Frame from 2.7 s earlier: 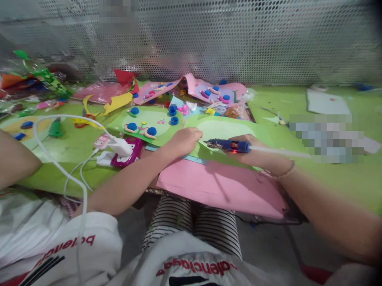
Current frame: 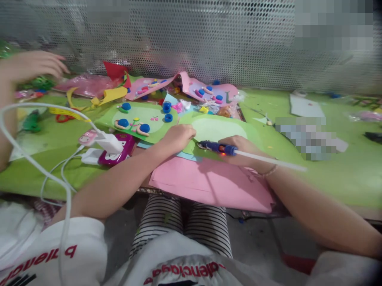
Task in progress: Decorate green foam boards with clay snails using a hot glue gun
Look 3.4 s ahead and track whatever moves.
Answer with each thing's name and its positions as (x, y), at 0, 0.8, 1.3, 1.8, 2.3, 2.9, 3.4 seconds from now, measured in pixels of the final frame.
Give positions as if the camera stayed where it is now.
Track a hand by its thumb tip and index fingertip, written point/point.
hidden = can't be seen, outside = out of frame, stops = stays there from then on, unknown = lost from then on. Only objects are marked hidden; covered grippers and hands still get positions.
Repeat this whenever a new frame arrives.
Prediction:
right hand: (222, 156)/(227, 156) (222, 154)/(225, 155) (220, 154)/(224, 153) (217, 152)/(220, 153) (217, 154)/(221, 153) (218, 153)/(220, 152) (220, 153)/(224, 154)

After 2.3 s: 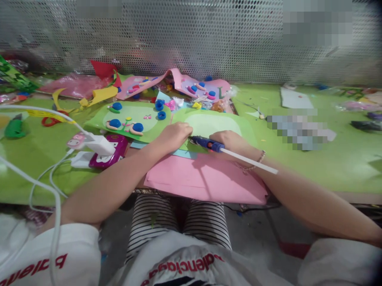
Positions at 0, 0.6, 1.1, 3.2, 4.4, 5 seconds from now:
blue hot glue gun: (208, 144) (208, 143) (211, 143) (221, 130) (236, 125) (235, 126)
thin green stem piece: hidden hidden hidden (193, 136) (200, 118) (199, 119)
left hand: (188, 134)/(188, 138) (187, 134)/(188, 137) (188, 134)/(189, 138) (188, 135)/(194, 136) (199, 123)/(196, 121) (197, 124)/(196, 123)
right hand: (212, 150)/(216, 149) (212, 149)/(215, 148) (215, 149)/(219, 149) (215, 142)/(221, 144) (218, 135)/(220, 133) (217, 136)/(216, 131)

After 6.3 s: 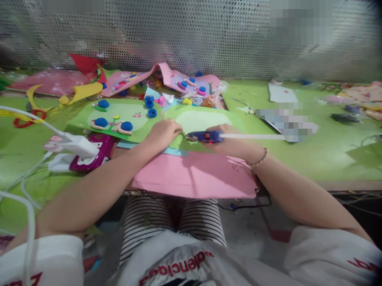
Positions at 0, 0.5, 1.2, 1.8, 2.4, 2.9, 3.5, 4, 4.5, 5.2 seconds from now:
right hand: (206, 144)/(213, 145) (209, 147)/(214, 147) (211, 147)/(215, 146) (209, 146)/(214, 147) (210, 145)/(216, 144) (208, 146)/(209, 146) (211, 146)/(213, 146) (211, 145)/(213, 144) (212, 146)/(216, 145) (215, 145)/(220, 144)

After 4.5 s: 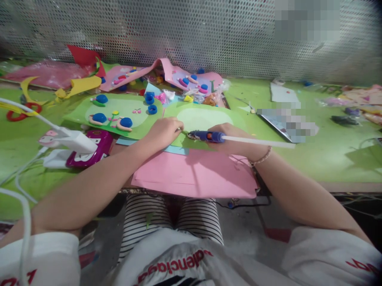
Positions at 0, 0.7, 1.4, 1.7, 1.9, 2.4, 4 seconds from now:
left hand: (178, 130)/(181, 132) (177, 128)/(181, 131) (174, 126)/(171, 126) (183, 131)/(172, 122) (179, 130)/(172, 120) (177, 126)/(170, 116) (183, 130)/(185, 131)

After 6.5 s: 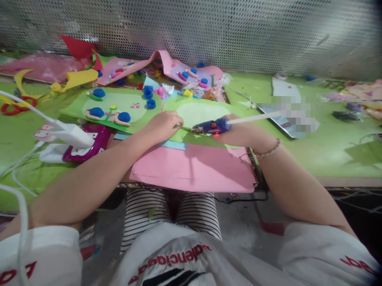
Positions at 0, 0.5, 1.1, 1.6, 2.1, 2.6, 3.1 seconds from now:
left hand: (179, 126)/(181, 127) (178, 126)/(181, 127) (177, 125)/(185, 121) (180, 127)/(186, 120) (181, 128)/(184, 123) (179, 127)/(184, 129) (180, 128)/(185, 132)

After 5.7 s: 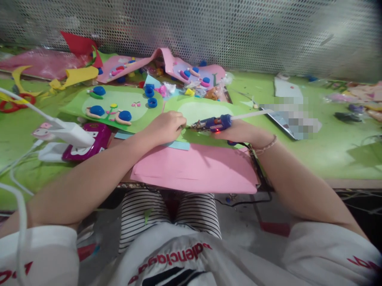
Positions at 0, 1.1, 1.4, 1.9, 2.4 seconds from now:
left hand: (179, 127)/(183, 130) (180, 126)/(180, 120) (180, 127)/(180, 121) (176, 126)/(182, 122) (175, 124)/(183, 120)

